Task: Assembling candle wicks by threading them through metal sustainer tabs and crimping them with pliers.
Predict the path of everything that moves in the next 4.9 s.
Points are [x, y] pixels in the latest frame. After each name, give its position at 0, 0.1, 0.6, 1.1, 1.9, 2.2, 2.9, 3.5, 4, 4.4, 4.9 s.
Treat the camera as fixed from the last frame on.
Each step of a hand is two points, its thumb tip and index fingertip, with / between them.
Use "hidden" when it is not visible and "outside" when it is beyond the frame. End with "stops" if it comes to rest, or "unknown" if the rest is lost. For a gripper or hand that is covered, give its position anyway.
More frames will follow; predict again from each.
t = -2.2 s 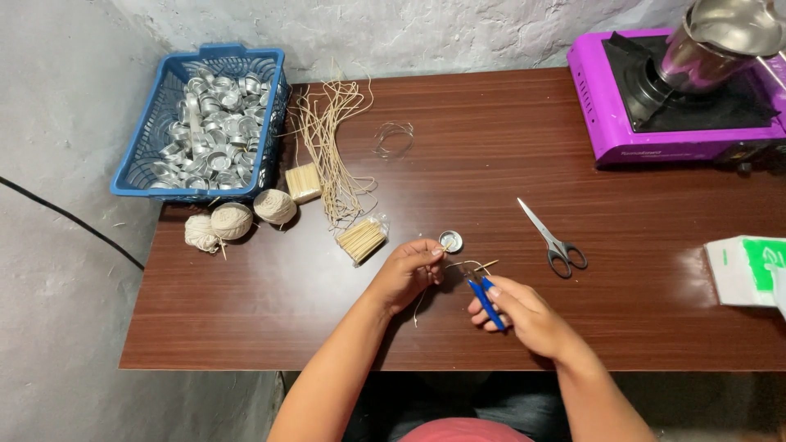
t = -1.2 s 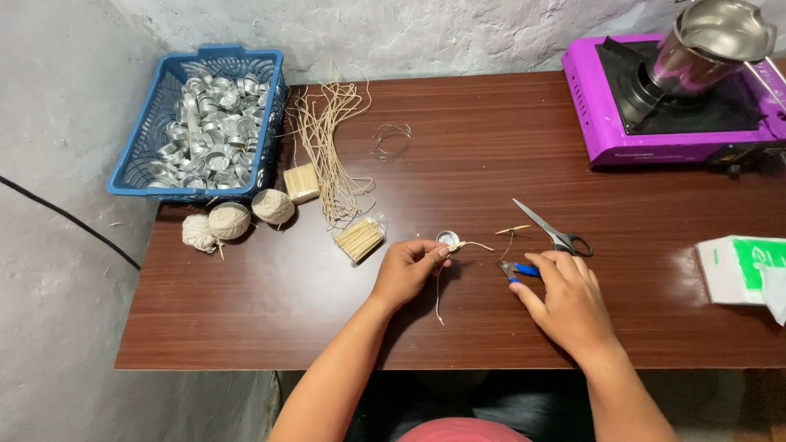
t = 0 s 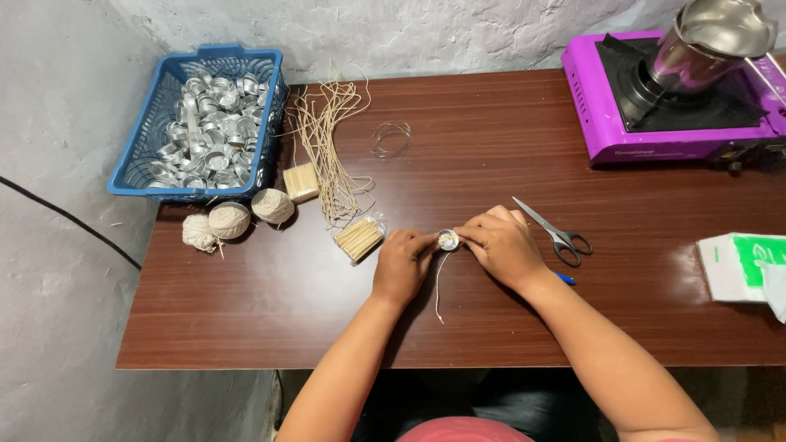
aluminium tealight cup: [447, 239] [447, 239] [447, 239] [447, 239] [450, 236] [450, 235] [464, 218] [496, 115] [488, 120] stops
toothpick pair with short wick: [447, 238] [447, 238] [447, 239] [443, 241] [446, 242] [447, 241] [461, 227] [493, 123] stops
left hand: [435, 246]/[439, 240] [437, 245]/[439, 239] [437, 248]/[437, 236] [436, 251]/[435, 235] [445, 258]/[437, 247] stops
right hand: [460, 237]/[457, 236] [460, 237]/[457, 237] [461, 238]/[459, 236] [456, 256]/[451, 229] [456, 255]/[450, 216] [455, 251]/[450, 218] [467, 231]/[461, 199] [499, 126]/[496, 96] [495, 145]/[496, 95] [483, 138]/[495, 97] [482, 140]/[492, 100]

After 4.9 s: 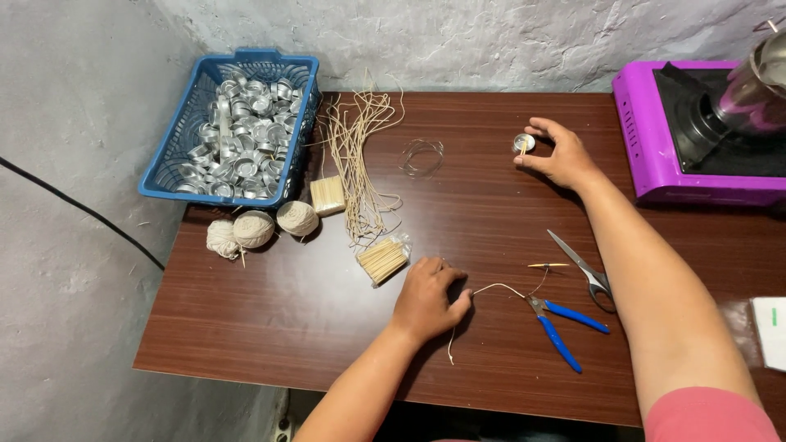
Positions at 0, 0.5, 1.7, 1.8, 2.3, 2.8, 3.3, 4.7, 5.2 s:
aluminium tealight cup: [524, 144] [525, 143] [523, 143] [523, 142] [525, 142] [533, 125] stops
toothpick pair with short wick: [523, 146] [525, 145] [523, 142] [525, 139] [526, 139] [534, 124] [541, 121] [538, 127] [538, 127]
left hand: [468, 292]/[463, 276] [468, 292]/[463, 277] [469, 292]/[464, 277] [468, 293]/[463, 277] [468, 294]/[464, 278] [468, 295]/[463, 279] [468, 294]/[463, 279] [460, 282]/[450, 281] [457, 280]/[449, 280]
right hand: [516, 163]/[529, 122] [516, 164]/[529, 122] [514, 159]/[536, 119] [514, 152]/[541, 119] [509, 150]/[543, 117] [521, 132]/[555, 103] [530, 129]/[562, 103] [259, 182]/[265, 175] [276, 175]/[268, 177]

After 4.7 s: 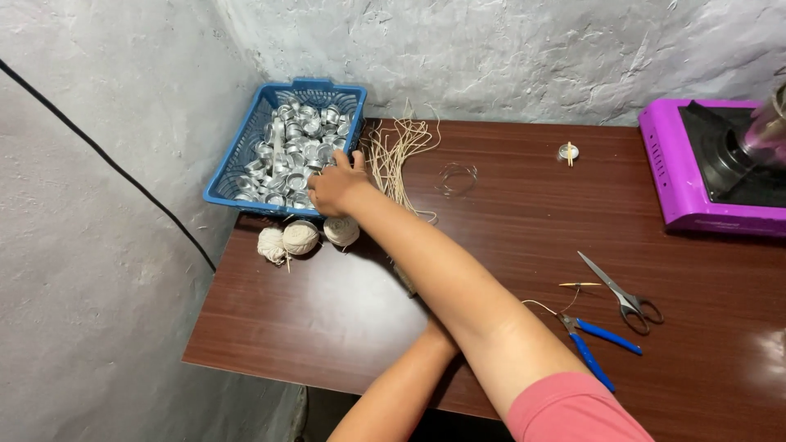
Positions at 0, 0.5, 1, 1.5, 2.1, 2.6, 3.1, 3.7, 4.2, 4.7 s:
length of wick string: [533, 302] [533, 302] [533, 302] [533, 302] [533, 302] [533, 302] [533, 302] [523, 322] [546, 316] [454, 256]
aluminium tealight cup: hidden hidden hidden hidden [315, 164] [417, 228] [493, 300] stops
left hand: [498, 290]/[488, 289] [492, 291]/[483, 291] [476, 285]/[473, 281] [315, 166]/[305, 163] [306, 161]/[312, 167] [415, 233]/[419, 232] [493, 292]/[487, 286] [488, 290]/[484, 282] [533, 316]/[538, 297] [448, 254]/[443, 243]
right hand: [309, 193]/[312, 188] [324, 188]/[316, 189] [428, 188]/[419, 176] [518, 392]/[516, 383] [516, 384]/[516, 378] [519, 383]/[518, 376] [550, 313]/[553, 302] [557, 308]/[558, 305] stops

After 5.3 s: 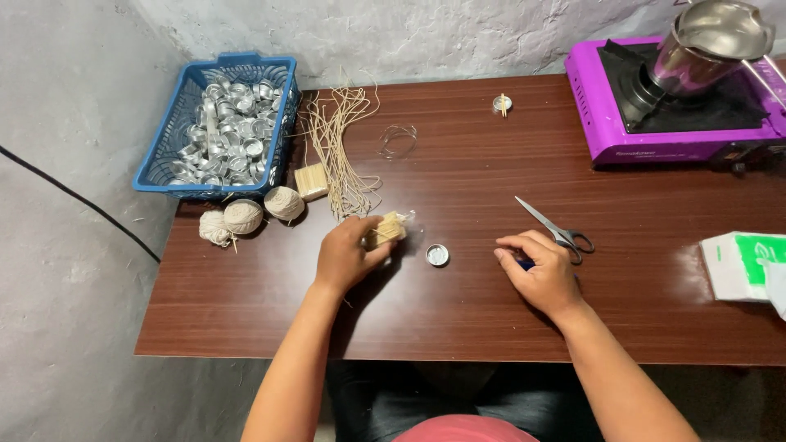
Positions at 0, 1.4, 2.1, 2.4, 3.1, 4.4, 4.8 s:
length of wick string: [348, 303] [370, 314] [371, 315] [370, 315] [347, 315] [405, 300] [414, 298]
open plastic bag of toothpicks: [386, 230] [425, 254] [427, 256] [426, 255] [375, 239] [349, 244] [349, 244]
pair of toothpicks: hidden [453, 245] [447, 249] [450, 248] [471, 228] [464, 248] [467, 255]
left hand: [388, 247]/[381, 221] [425, 272]/[422, 246] [427, 274]/[424, 248] [426, 273]/[423, 248] [383, 252]/[368, 234] [452, 255]/[455, 251] [469, 262]/[468, 255]
right hand: [499, 249]/[495, 242] [467, 241]/[463, 240] [455, 248]/[450, 243] [459, 245]/[455, 243] [493, 224]/[489, 224] [470, 264]/[484, 230] [464, 256]/[460, 253]

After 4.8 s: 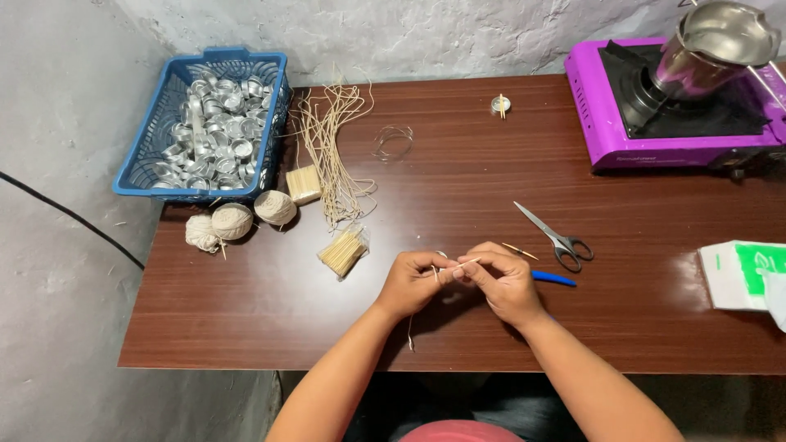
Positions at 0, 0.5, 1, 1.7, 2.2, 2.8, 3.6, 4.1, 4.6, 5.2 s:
length of wick string: [411, 313] [414, 316] [420, 310] [423, 305] [420, 307] [419, 307] [423, 310] [416, 319] [416, 319] [424, 301]
left hand: [466, 270]/[466, 262] [467, 270]/[467, 266] [432, 251]/[449, 259] [450, 252]/[458, 257] [454, 256]/[460, 256] [457, 260]/[461, 256] [460, 273]/[463, 266] [462, 265]/[468, 273] [461, 264]/[468, 268] [453, 257]/[455, 264]
right hand: [462, 264]/[457, 260] [465, 257]/[460, 253] [473, 253]/[466, 245] [471, 256]/[476, 246] [473, 259]/[478, 246] [468, 262]/[471, 245] [463, 262]/[466, 257] [465, 258]/[472, 256] [462, 260]/[471, 259] [454, 270]/[453, 264]

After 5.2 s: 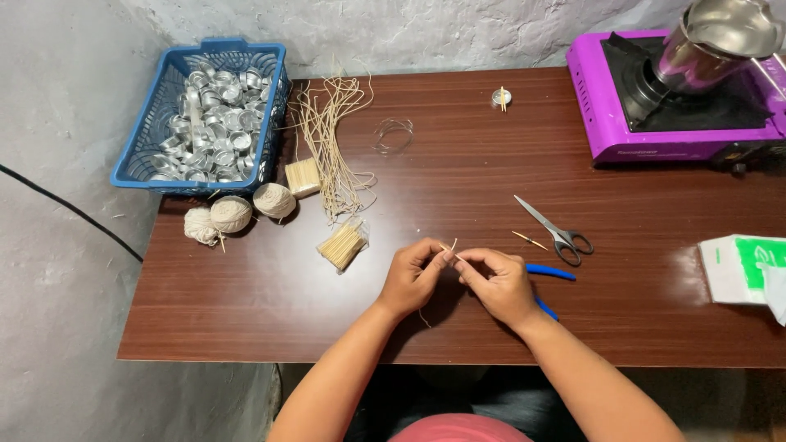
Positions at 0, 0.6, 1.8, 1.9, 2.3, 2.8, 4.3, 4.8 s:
right hand: [454, 263]/[453, 258] [460, 258]/[457, 261] [462, 260]/[460, 259] [461, 260]/[459, 258] [459, 260]/[453, 258] [461, 259]/[456, 261] [455, 265]/[457, 271] [459, 268]/[459, 279]

